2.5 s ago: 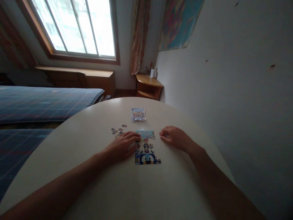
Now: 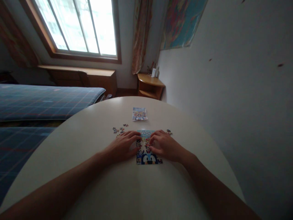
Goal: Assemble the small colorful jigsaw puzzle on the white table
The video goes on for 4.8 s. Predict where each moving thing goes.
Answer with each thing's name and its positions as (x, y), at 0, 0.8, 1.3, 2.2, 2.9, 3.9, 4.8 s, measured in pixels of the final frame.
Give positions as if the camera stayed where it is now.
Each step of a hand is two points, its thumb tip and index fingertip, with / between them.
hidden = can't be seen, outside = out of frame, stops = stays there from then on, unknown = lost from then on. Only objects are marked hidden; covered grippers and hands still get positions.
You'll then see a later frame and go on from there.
small pale jigsaw piece: (149, 145) (146, 145) (146, 145) (143, 145) (144, 145) hidden hidden
right hand: (150, 148)/(150, 146) (147, 148)/(147, 146) (146, 148)/(148, 146) (144, 147)/(145, 145) (150, 149)/(143, 147) (169, 132)/(167, 132) (171, 135)/(169, 135)

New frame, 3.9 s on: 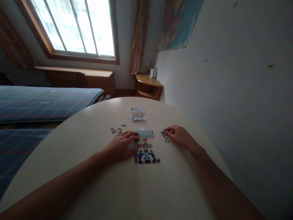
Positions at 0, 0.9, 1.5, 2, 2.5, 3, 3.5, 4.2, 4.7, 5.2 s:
small orange-patterned jigsaw piece: (165, 132) (166, 134) (166, 135) (156, 136) (152, 138) (145, 139) (141, 140) (141, 141) (142, 142) hidden
right hand: (167, 132)/(164, 131) (168, 135)/(166, 134) (167, 138)/(167, 138) (159, 135)/(157, 136) (155, 137)/(154, 138) (146, 140)/(146, 139) (145, 141)/(141, 141) (144, 142)/(141, 141) (147, 145)/(144, 145) (162, 131)/(158, 129)

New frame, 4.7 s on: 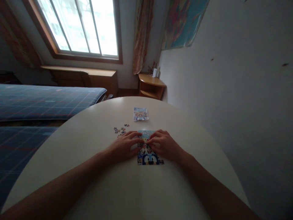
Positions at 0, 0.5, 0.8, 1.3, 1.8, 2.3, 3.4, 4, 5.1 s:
small dark multicolored jigsaw piece: (166, 132) (166, 132) (165, 132) (167, 134) (164, 134) (161, 136) (158, 149) (159, 152) (159, 154)
right hand: (150, 145)/(147, 145) (166, 132)/(162, 130) (167, 135)/(163, 132) (168, 137)/(165, 134) (165, 136)/(164, 134) (163, 136)/(159, 136) (158, 150)/(156, 151) (160, 152)/(159, 152) (161, 157)/(158, 157)

